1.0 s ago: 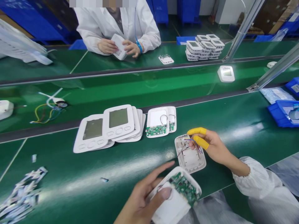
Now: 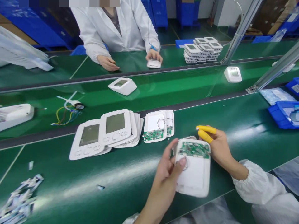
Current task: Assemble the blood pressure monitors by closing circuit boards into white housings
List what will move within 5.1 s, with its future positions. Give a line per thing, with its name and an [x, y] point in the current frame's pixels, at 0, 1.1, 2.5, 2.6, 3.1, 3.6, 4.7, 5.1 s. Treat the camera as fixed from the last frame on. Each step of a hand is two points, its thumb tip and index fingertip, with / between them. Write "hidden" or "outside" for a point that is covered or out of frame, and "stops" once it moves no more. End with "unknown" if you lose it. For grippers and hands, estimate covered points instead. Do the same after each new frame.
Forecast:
white front panel with screen and circuit board: [193, 167] [181, 153] [183, 153] [183, 153] [185, 153] [182, 151] stops
left hand: [188, 156]/[177, 141] [183, 153]/[173, 148] [186, 159]/[168, 148] [187, 159]/[169, 147] [188, 161]/[171, 147] [189, 157]/[170, 143] stops
right hand: [197, 133]/[196, 132] [192, 144]/[188, 143] [192, 145]/[191, 145] [192, 145]/[191, 145] [193, 146]/[192, 147] [190, 145]/[190, 145] stops

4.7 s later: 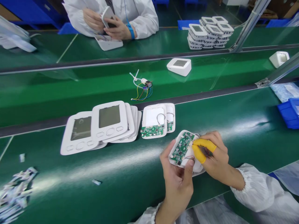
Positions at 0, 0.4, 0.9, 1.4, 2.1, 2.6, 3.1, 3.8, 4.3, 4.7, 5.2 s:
white front panel with screen and circuit board: [186, 151] [184, 151] [184, 152] [184, 152] [183, 150] [186, 151] [186, 142] [194, 132] [180, 144] [175, 154] [174, 164]
white base housing with pump and wires: [199, 169] [199, 169] [199, 169] [199, 169] [199, 169] [199, 169] [194, 163] [189, 156] [199, 149] stops
left hand: [191, 158]/[173, 142] [190, 159]/[171, 143] [190, 159]/[171, 142] [189, 160]/[172, 143] [188, 158]/[171, 142] [190, 156]/[173, 139] [189, 146]/[178, 124] [199, 136]/[194, 121] [182, 144]/[176, 129] [178, 154]/[162, 129] [174, 163]/[181, 165]

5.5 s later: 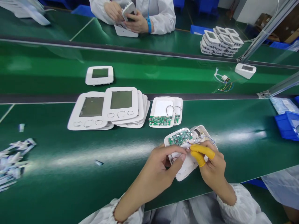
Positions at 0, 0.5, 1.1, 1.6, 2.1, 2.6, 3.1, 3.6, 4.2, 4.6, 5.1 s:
white front panel with screen and circuit board: [181, 153] [178, 154] [177, 155] [180, 158] [180, 157] [181, 158] [181, 159] [185, 151] [227, 162] [226, 140] [224, 157]
left hand: [186, 154]/[189, 156] [183, 155]/[184, 161] [178, 154]/[182, 155] [179, 161]/[168, 142] [180, 162]/[171, 145] [181, 163]/[171, 146] [180, 165]/[170, 147] [181, 165]/[173, 141] [226, 181]/[227, 168] [206, 147]/[210, 131] [218, 156]/[220, 148]
right hand: [194, 152]/[191, 148] [189, 156]/[184, 156] [191, 154]/[189, 154] [188, 153]/[189, 154] [189, 155]/[188, 154] [189, 156]/[189, 156] [188, 157]/[187, 157] [193, 157]/[192, 154] [226, 204]/[207, 133] [229, 175]/[222, 114] [226, 192]/[221, 131]

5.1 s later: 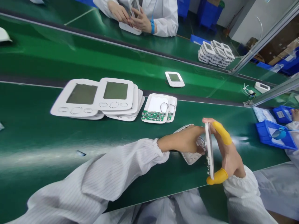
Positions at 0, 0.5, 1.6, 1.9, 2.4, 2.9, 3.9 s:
white front panel with screen and circuit board: [209, 151] [211, 147] [174, 154] [177, 153] [173, 153] [173, 151] [175, 150]
white base housing with pump and wires: [191, 147] [191, 147] [166, 161] [169, 159] [163, 154] [163, 157] [150, 152]
white front panel with screen and buttons: [175, 79] [175, 79] [191, 81] [194, 81] [197, 117] [198, 122] [198, 122]
left hand: [205, 153]/[207, 145] [203, 147]/[204, 144] [165, 153]/[165, 156] [165, 152]/[165, 154] [165, 148]/[174, 149] [167, 144]/[174, 150] [156, 140]/[161, 144]
right hand: [208, 183]/[208, 127] [207, 178]/[211, 124] [192, 86]/[198, 83] [195, 81]/[198, 80] [195, 126]/[206, 113] [171, 172]/[162, 135] [169, 171]/[165, 133]

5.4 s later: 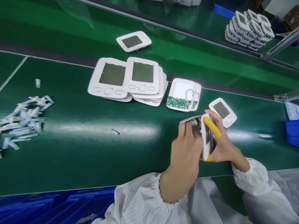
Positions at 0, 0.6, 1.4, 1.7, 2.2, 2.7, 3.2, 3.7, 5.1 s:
white front panel with screen and circuit board: [207, 137] [209, 137] [210, 139] [208, 136] [206, 134] [202, 132] [201, 132] [202, 135] [203, 137]
white base housing with pump and wires: [194, 134] [195, 133] [196, 135] [194, 134] [192, 134] [190, 133] stops
left hand: [188, 140]/[195, 137] [187, 139]/[194, 136] [191, 144]/[196, 144] [193, 141]/[199, 144] [191, 141]/[197, 140] [189, 141]/[198, 143] [190, 142]/[196, 144] [186, 143]/[195, 147] [186, 142]/[194, 150]
right hand: [195, 156]/[202, 119] [196, 157]/[206, 119] [197, 157]/[208, 120] [196, 154]/[206, 118] [194, 153]/[203, 114] [190, 151]/[198, 114] [191, 153]/[196, 118] [193, 152]/[189, 129] [194, 152]/[192, 134]

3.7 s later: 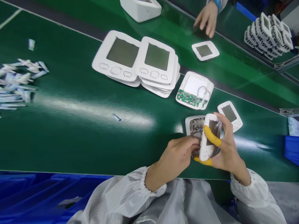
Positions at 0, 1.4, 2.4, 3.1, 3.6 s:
left hand: [192, 143]/[202, 149] [193, 142]/[200, 152] [195, 143]/[198, 151] [194, 145]/[198, 155] [184, 143]/[188, 140]
right hand: [196, 152]/[200, 129] [196, 153]/[201, 134] [195, 154]/[204, 135] [197, 153]/[199, 138] [194, 158]/[198, 131]

